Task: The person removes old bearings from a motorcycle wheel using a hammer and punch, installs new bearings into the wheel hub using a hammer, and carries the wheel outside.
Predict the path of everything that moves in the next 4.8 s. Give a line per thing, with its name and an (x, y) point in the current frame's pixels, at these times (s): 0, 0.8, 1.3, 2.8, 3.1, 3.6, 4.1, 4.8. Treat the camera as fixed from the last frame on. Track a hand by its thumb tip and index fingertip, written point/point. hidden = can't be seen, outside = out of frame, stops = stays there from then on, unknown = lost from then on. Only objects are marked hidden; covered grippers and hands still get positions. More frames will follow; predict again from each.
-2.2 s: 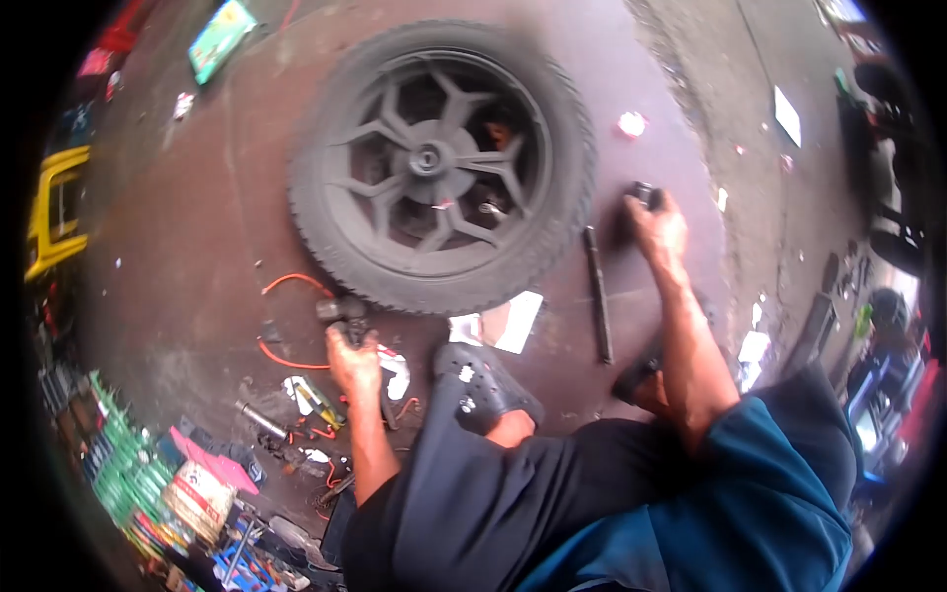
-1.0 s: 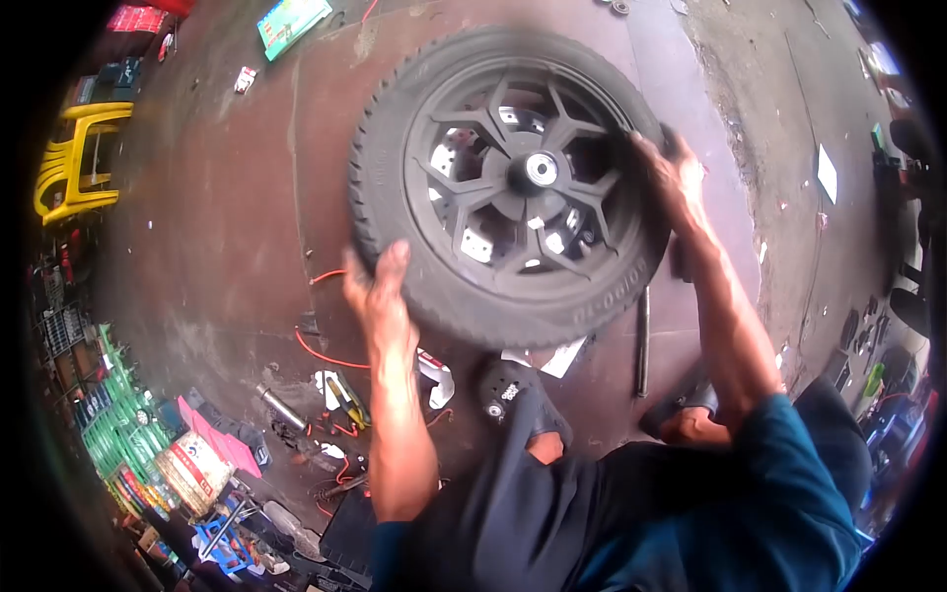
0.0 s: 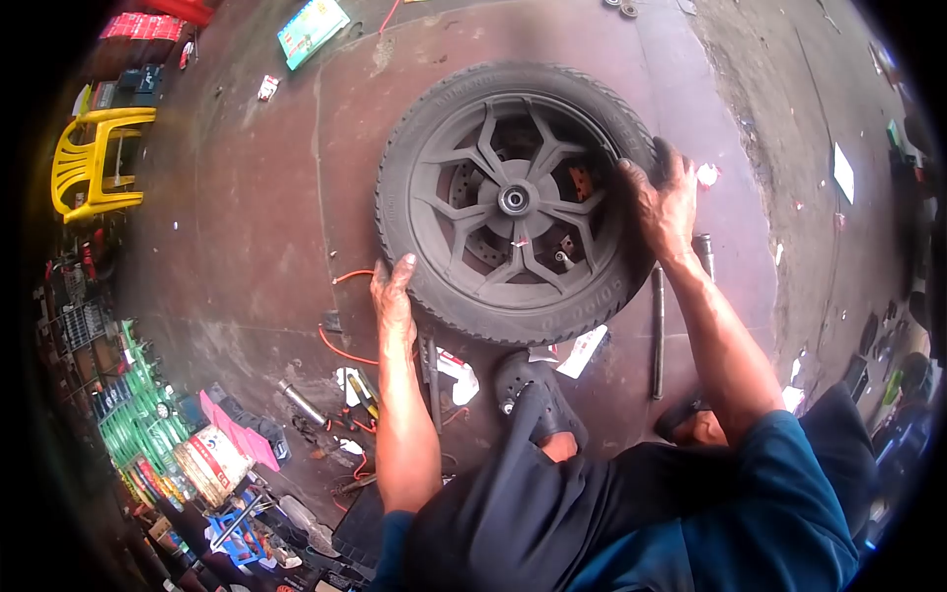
black motorcycle wheel: (516, 203) (491, 206) (472, 201) (524, 205) (524, 205) (516, 204) (516, 202) (517, 213)
long black cable: (814, 81) (814, 81) (814, 81) (711, 261) (536, 177) (379, 100) (566, 106) (440, 93)
left hand: (413, 254)/(385, 257) (388, 258)/(390, 253) (396, 251)/(393, 253) (704, 381)/(686, 347) (564, 343)/(549, 337) (484, 183)/(481, 185) (523, 200)/(518, 190) (507, 188)/(502, 185)
right hand: (624, 166)/(660, 142) (897, 196)/(901, 185) (798, 370)/(799, 368) (810, 180)/(771, 182) (584, 103)/(544, 116) (624, 184)/(650, 144) (625, 186)/(650, 142) (605, 213)/(605, 166)

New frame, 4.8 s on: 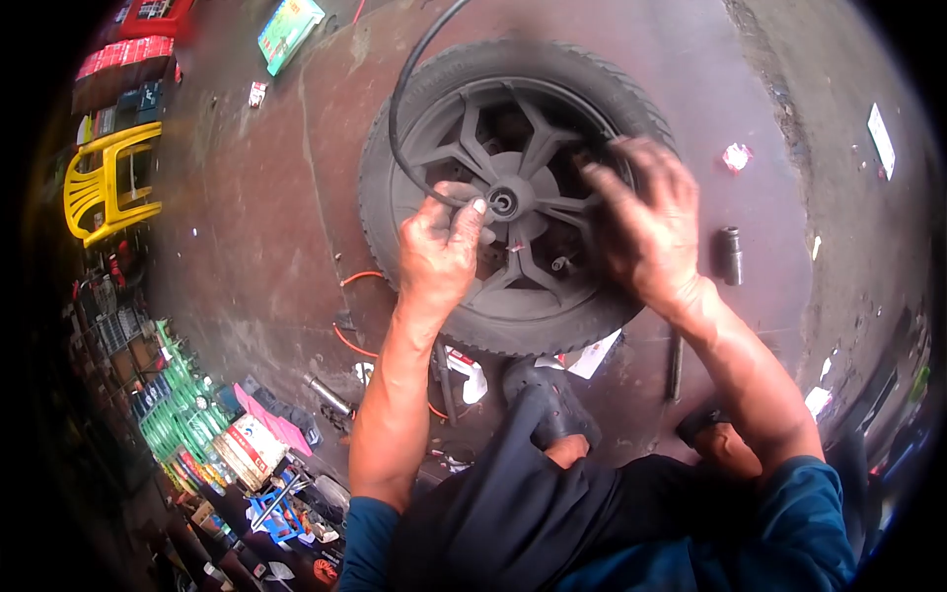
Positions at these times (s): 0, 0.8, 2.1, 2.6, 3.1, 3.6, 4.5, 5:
black motorcycle wheel: (513, 200) (513, 200) (499, 207) (310, 141) (462, 114) (512, 164) (513, 172) (513, 172)
long black cable: (397, 96) hidden (799, 104) stops
small dark bearing seal ring: hidden hidden hidden (642, 133) (658, 140) (694, 202) (476, 182) (483, 175)
left hand: (483, 201)/(481, 195) (646, 119)/(626, 116) (514, 386)/(444, 356) (255, 242)/(158, 190) (441, 342)/(306, 202) (566, 335)/(553, 269) (500, 261)/(478, 238) (480, 186)/(476, 178)
right hand: (606, 220)/(600, 166) (616, 190)/(609, 147) (695, 266)/(631, 241) (630, 143)/(633, 127) (655, 134)/(658, 133) (704, 195)/(697, 189) (520, 203)/(485, 183) (500, 185)/(491, 158)

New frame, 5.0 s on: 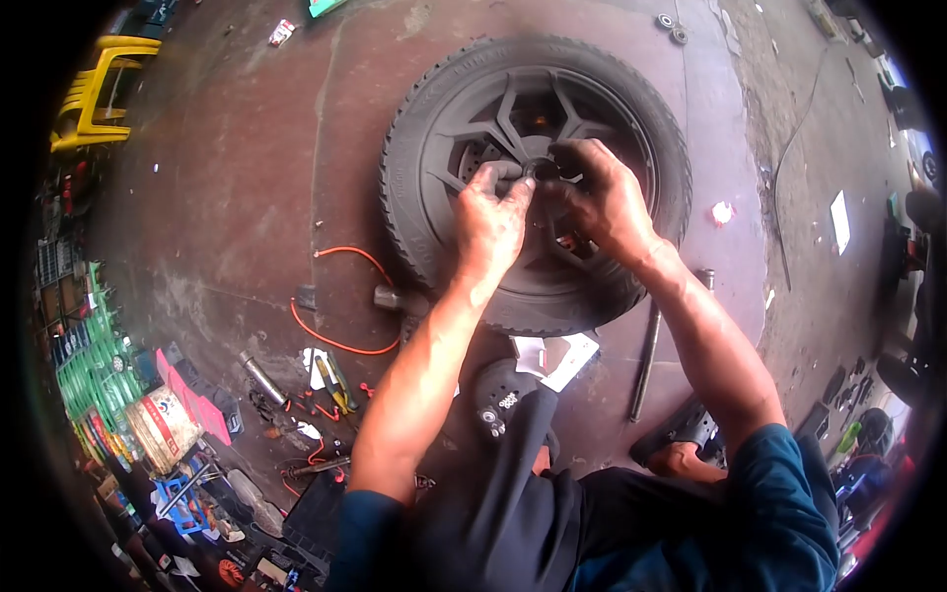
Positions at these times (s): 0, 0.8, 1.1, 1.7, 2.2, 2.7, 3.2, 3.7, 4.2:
ball-peen hammer: (402, 311) (405, 322) (382, 331) (518, 187) (514, 179) (525, 178) (514, 184) (505, 213) (344, 290)
left hand: (531, 180)/(526, 172) (423, 351)/(393, 331) (401, 348)/(387, 343) (541, 219)/(506, 205) (525, 218)/(498, 205) (534, 213)/(503, 202) (524, 227)/(493, 219) (530, 243)/(498, 229) (371, 304)/(348, 302)
right hand: (557, 182)/(554, 157) (579, 233)/(597, 185) (567, 226)/(590, 176) (565, 227)/(588, 182) (575, 223)/(591, 192) (572, 226)/(590, 194) (565, 228)/(587, 183) (675, 222)/(686, 218) (679, 223)/(676, 221)

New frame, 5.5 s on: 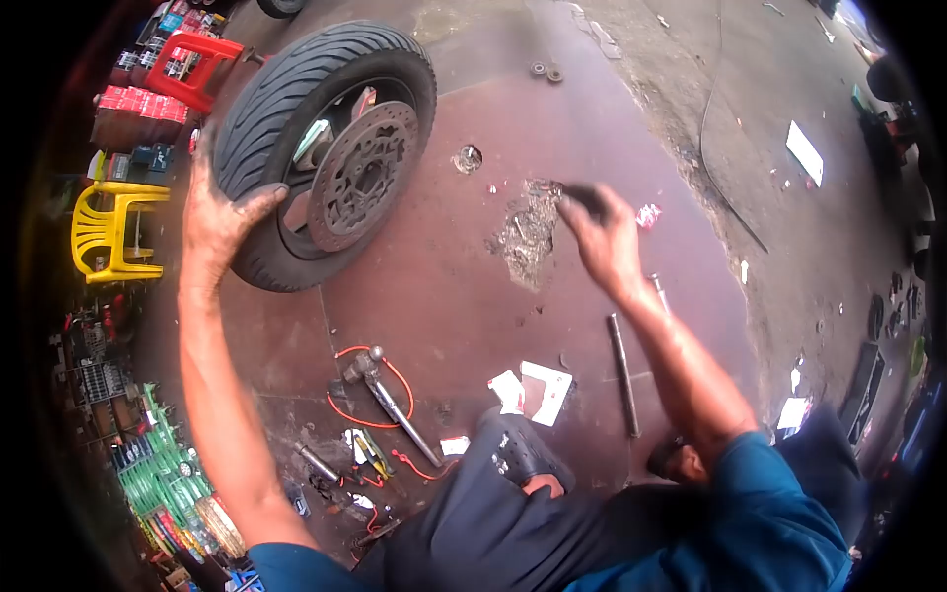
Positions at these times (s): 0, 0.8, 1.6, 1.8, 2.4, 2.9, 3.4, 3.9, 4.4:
black motorcycle wheel: (326, 155) (327, 183) (204, 477) hidden hidden hidden hidden hidden hidden
left hand: (274, 189)/(212, 121) (286, 258)/(207, 172) unknown
right hand: (559, 202)/(565, 184) (856, 420)/(858, 402) unknown

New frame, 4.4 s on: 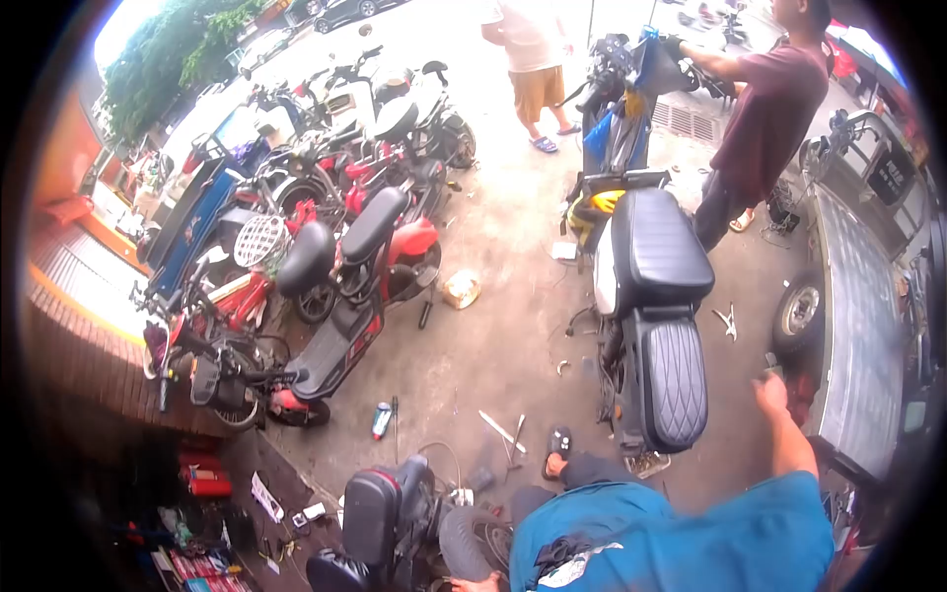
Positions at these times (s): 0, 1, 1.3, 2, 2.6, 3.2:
black motorcycle wheel: (476, 543) (428, 288) (444, 221) (464, 148) (472, 124) (502, 95)
left hand: (491, 573)/(448, 575) (424, 313)/(388, 300) (442, 238)/(411, 227) (458, 158)/(434, 150) (465, 128)/(450, 117) (489, 99)/(488, 86)
right hand: (752, 385)/(761, 379) (599, 237)/(603, 228) (587, 194)/(590, 188) (569, 186)/(580, 194) (531, 200)/(533, 209) (521, 155)/(520, 163)

